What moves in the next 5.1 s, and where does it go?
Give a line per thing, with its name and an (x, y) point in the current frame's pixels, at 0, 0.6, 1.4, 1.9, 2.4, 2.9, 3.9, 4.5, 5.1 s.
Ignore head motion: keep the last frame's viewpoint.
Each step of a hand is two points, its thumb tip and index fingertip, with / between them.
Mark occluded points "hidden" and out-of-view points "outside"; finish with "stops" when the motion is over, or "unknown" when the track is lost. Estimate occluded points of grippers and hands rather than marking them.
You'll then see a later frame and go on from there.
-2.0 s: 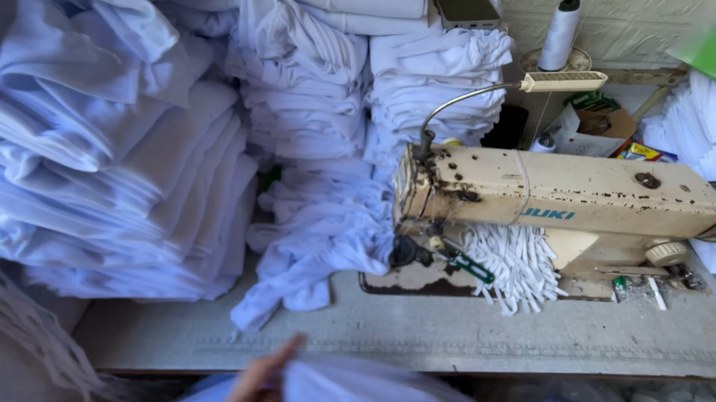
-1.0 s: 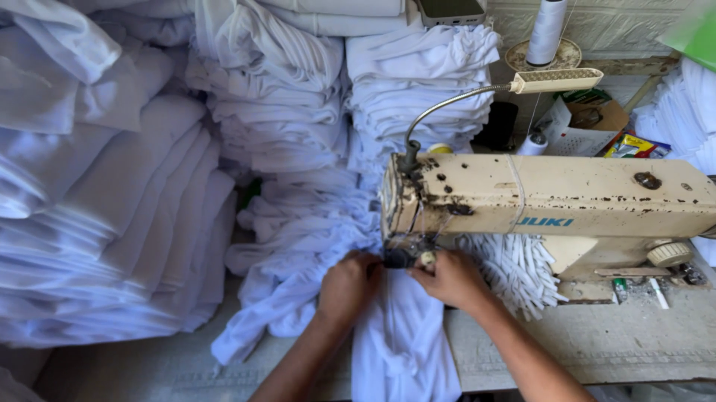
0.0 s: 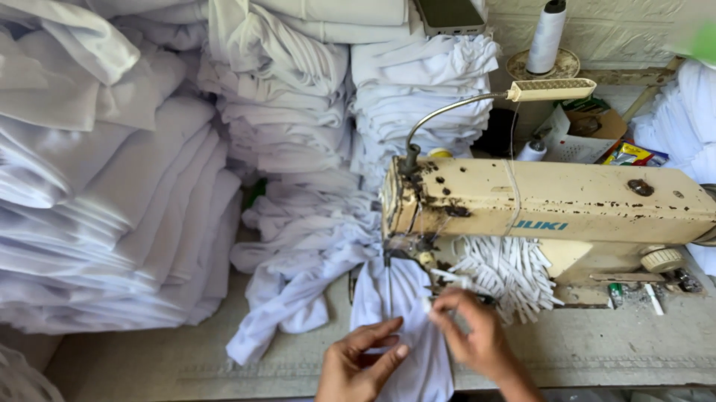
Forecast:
white fabric garment: (397, 313) (397, 313) (397, 313) (397, 313) (397, 313) (392, 298) (394, 301) (421, 304) (376, 296)
thin white fabric strip: (426, 306) (372, 311) (382, 376) (381, 366) (391, 306) (390, 302) (391, 288) hidden hidden
green-handled thread snips: (470, 296) (470, 296) (470, 296) (470, 296) (470, 296) (470, 296) (470, 296) (470, 296) (454, 274)
left hand: (404, 349)/(400, 322) (276, 313)/(277, 302) (389, 352)/(397, 322) (389, 334)/(396, 316) (382, 273)/(383, 276) (383, 274)/(382, 266) (371, 278)/(381, 266) (423, 289)/(401, 255) (384, 281)/(395, 271)
right hand: (434, 313)/(434, 311) (466, 319)/(461, 310) (389, 355)/(393, 346) (393, 331)/(392, 326) (397, 276)/(395, 277) (397, 275)/(396, 267) (412, 276)/(394, 264) (605, 289)/(599, 279) (476, 291)/(466, 278)

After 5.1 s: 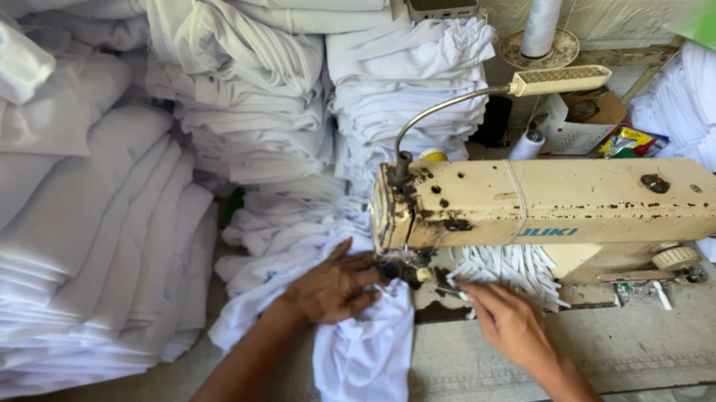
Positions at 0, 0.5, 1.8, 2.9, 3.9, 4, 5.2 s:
white fabric garment: (364, 348) (354, 324) (279, 369) (273, 358) (279, 352) (278, 342) (284, 343)
green-handled thread snips: (453, 293) (405, 272) (462, 283) stops
left hand: (376, 296)/(387, 284) (373, 291)/(386, 286) (378, 323)/(379, 307) (369, 354)/(386, 333) (381, 377)/(378, 359) (398, 365)/(400, 344) (369, 353)/(392, 335)
right hand: (475, 297)/(464, 284) (412, 278)/(422, 279) outside outside (373, 367)/(380, 333) (374, 392)/(382, 369) (394, 389)/(390, 386)

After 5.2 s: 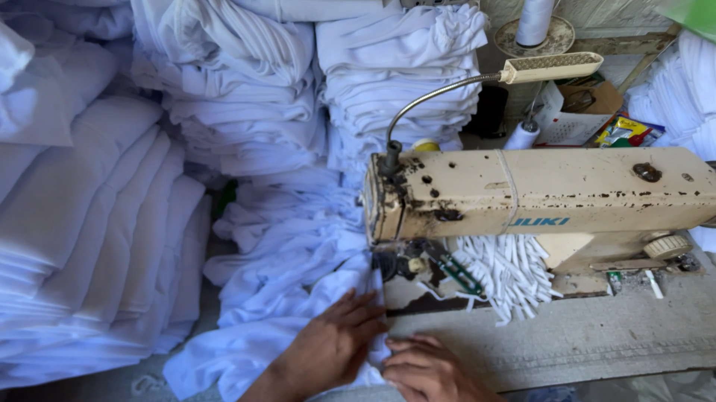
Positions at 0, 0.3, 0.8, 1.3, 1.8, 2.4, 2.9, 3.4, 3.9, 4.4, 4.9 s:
white fabric garment: (274, 329) (269, 321) (272, 296) (302, 336) (288, 316) (280, 303) (253, 292) (291, 305) (274, 313) (271, 304) (285, 312)
left hand: (365, 344)/(388, 327) (364, 310)/(378, 288) (361, 344)/(372, 330) (387, 398)/(400, 392) (379, 359)/(374, 351) (362, 333)/(381, 317) (344, 290)/(330, 296) (331, 352)/(357, 302) (367, 335)/(386, 311) (364, 305)/(381, 283) (387, 377)/(373, 371)
right hand: (390, 380)/(386, 377) (386, 330)/(381, 330) (367, 366)/(370, 337) (407, 372)/(411, 340) outside/(391, 400) (387, 348)/(383, 348) (388, 303)/(375, 279) (388, 395)/(381, 359) (399, 399)/(392, 399) (384, 346)/(383, 342) (389, 381)/(380, 373)

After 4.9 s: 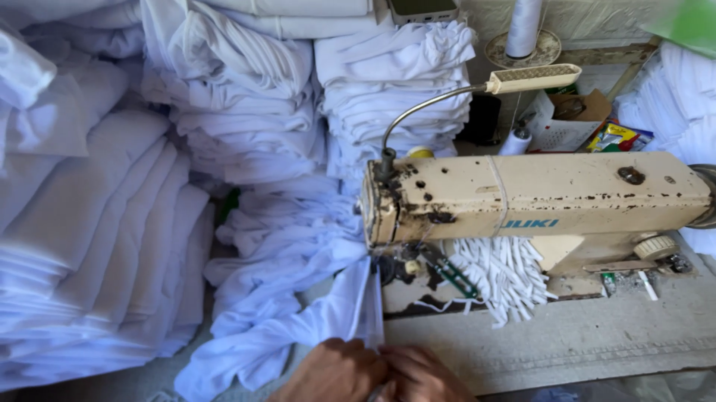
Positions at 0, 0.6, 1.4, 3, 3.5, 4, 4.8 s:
white fabric garment: (285, 313) (277, 297) (273, 306) stops
white fabric garment: hidden hidden outside hidden hidden outside (382, 354)
left hand: (385, 374)/(372, 369) (370, 312)/(382, 294) outside unknown
right hand: (387, 377)/(378, 369) (384, 342)/(376, 338) unknown

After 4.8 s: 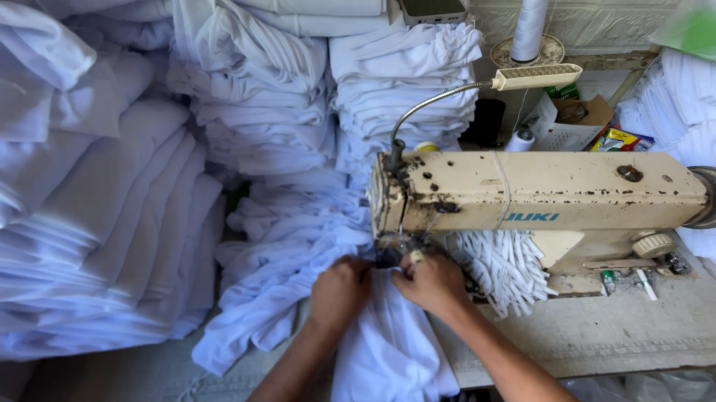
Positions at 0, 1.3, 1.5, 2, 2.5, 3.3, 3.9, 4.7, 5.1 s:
white fabric garment: (389, 341) (387, 337) (387, 337) (387, 337) (387, 337) (387, 337) (387, 338) (385, 335) (406, 340)
thin white fabric strip: hidden (365, 332) (361, 322) (401, 381) (392, 379) (391, 337) (393, 328) (385, 301) hidden
left hand: (368, 273)/(371, 272) (289, 338)/(289, 330) (249, 330)/(248, 315) (353, 355)/(353, 321) (380, 358)/(389, 328) (377, 279)/(377, 280) (373, 281)/(380, 274) (366, 281)/(375, 267) (407, 285)/(391, 248)
right hand: (394, 273)/(404, 274) (418, 334)/(409, 328) (471, 323)/(467, 314) (425, 336)/(422, 329) (381, 358)/(389, 350) (392, 282)/(390, 283) (396, 282)/(391, 278) (406, 275)/(389, 263) (584, 260)/(593, 255)

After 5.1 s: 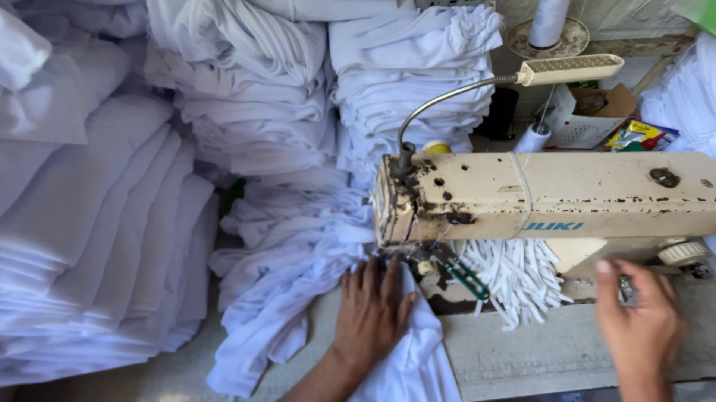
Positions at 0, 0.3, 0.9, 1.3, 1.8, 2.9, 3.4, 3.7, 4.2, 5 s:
white fabric garment: (412, 355) (420, 359) (356, 347) (357, 339) (359, 343) (285, 347) (291, 340) (321, 356) (303, 323) (274, 318)
green-handled thread snips: (464, 277) (464, 277) (454, 273) (418, 273) (412, 264) (467, 284) stops
left hand: (413, 295)/(395, 255) (418, 299)/(397, 262) (379, 293)/(383, 279) (381, 289)/(392, 282) (380, 288)/(401, 275) (380, 304)/(395, 288) (393, 368)/(384, 350) outside/(412, 394) (396, 361)/(366, 358) (361, 290)/(373, 278)
right hand: (604, 269)/(614, 263) (620, 292)/(613, 280) (457, 275)/(453, 260) (422, 279)/(429, 260) (417, 270)/(431, 283) (375, 386)/(390, 374) (409, 388)/(411, 397) (412, 376)/(416, 321) outside/(390, 396) (392, 313)/(384, 310)

